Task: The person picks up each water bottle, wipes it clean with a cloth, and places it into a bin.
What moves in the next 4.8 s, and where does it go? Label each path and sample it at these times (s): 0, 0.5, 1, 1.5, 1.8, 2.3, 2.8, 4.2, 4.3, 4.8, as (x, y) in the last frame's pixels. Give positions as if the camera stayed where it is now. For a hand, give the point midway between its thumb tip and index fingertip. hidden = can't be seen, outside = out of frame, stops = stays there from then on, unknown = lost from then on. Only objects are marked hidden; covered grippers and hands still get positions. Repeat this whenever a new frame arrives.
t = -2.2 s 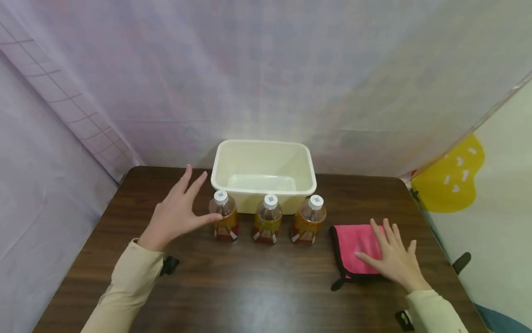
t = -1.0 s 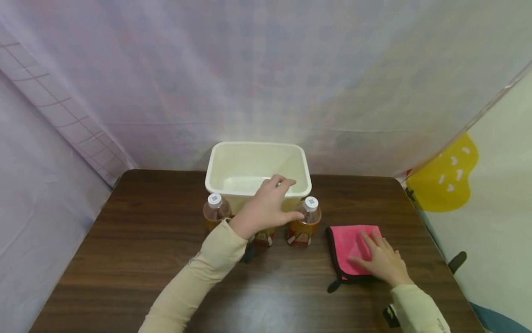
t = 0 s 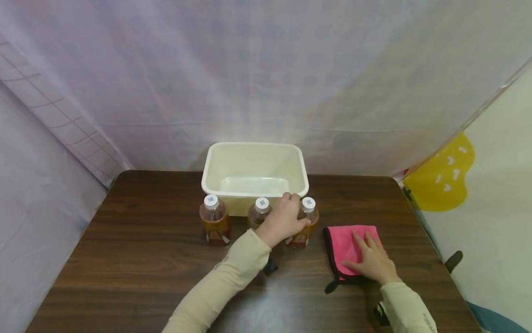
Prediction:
pink cloth with black trim: (349, 250) (349, 250) (349, 250) (348, 251) (348, 251) (346, 252) (347, 250) (327, 227) stops
right hand: (353, 245) (352, 245) (351, 247) (352, 247) (351, 248) (351, 249) (356, 250) (332, 219) (330, 219) (326, 221)

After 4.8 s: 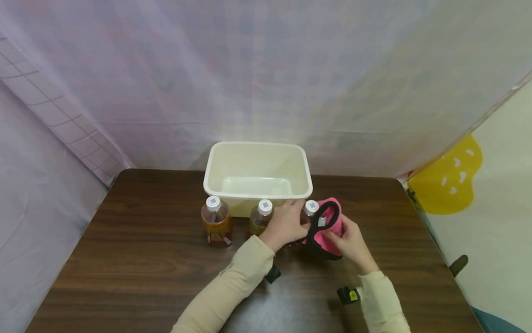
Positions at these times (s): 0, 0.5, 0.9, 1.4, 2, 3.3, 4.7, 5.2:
pink cloth with black trim: (327, 229) (326, 230) (325, 235) (321, 246) (328, 230) (319, 249) (318, 251) (322, 252)
right hand: (329, 224) (331, 226) (330, 232) (326, 239) (332, 223) (328, 241) (325, 242) (330, 241)

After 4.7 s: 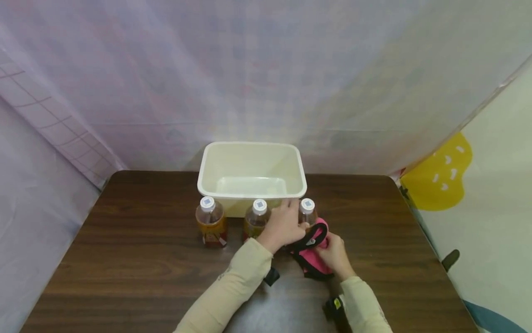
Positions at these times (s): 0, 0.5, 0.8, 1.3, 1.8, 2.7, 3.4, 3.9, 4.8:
pink cloth with black trim: (313, 250) (318, 250) (329, 245) (340, 240) (332, 231) (325, 232) (318, 251) (323, 241) (322, 243)
right hand: (320, 240) (325, 240) (337, 241) (350, 238) (340, 227) (332, 229) (324, 243) (328, 234) (328, 238)

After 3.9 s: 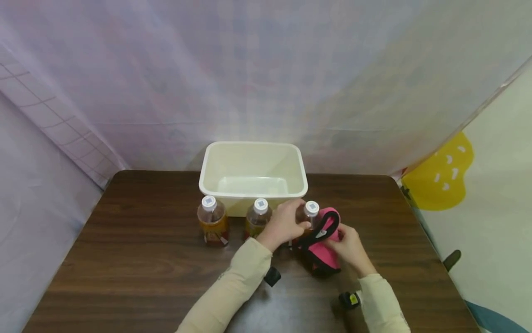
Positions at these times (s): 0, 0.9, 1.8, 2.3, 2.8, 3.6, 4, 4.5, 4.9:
pink cloth with black trim: (323, 240) (323, 242) (327, 233) (327, 232) (320, 248) (321, 250) (336, 239) (342, 233) (333, 228)
right hand: (329, 234) (329, 237) (330, 228) (330, 226) (327, 240) (328, 240) (343, 236) (350, 229) (340, 223)

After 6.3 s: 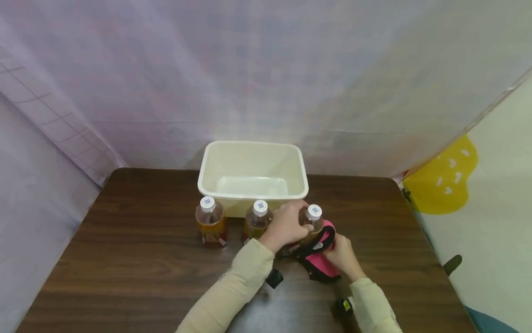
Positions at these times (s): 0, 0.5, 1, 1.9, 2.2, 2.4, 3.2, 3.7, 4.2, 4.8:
pink cloth with black trim: (321, 252) (321, 252) (331, 233) (321, 253) (321, 252) (326, 243) (329, 238) (318, 254) (323, 252) (345, 241)
right hand: (329, 243) (329, 244) (332, 224) (327, 244) (328, 243) (333, 237) (337, 234) (328, 245) (332, 243) (355, 237)

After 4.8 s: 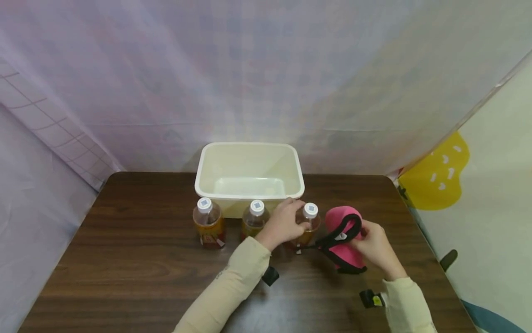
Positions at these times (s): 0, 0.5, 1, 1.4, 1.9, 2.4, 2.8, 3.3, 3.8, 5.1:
pink cloth with black trim: (343, 239) (329, 230) (327, 233) (325, 238) (320, 252) (323, 245) (327, 230) (325, 231) (319, 251) (325, 231)
right hand: (352, 234) (334, 224) (333, 227) (332, 233) (326, 242) (330, 237) (328, 223) (332, 228) (328, 243) (330, 226)

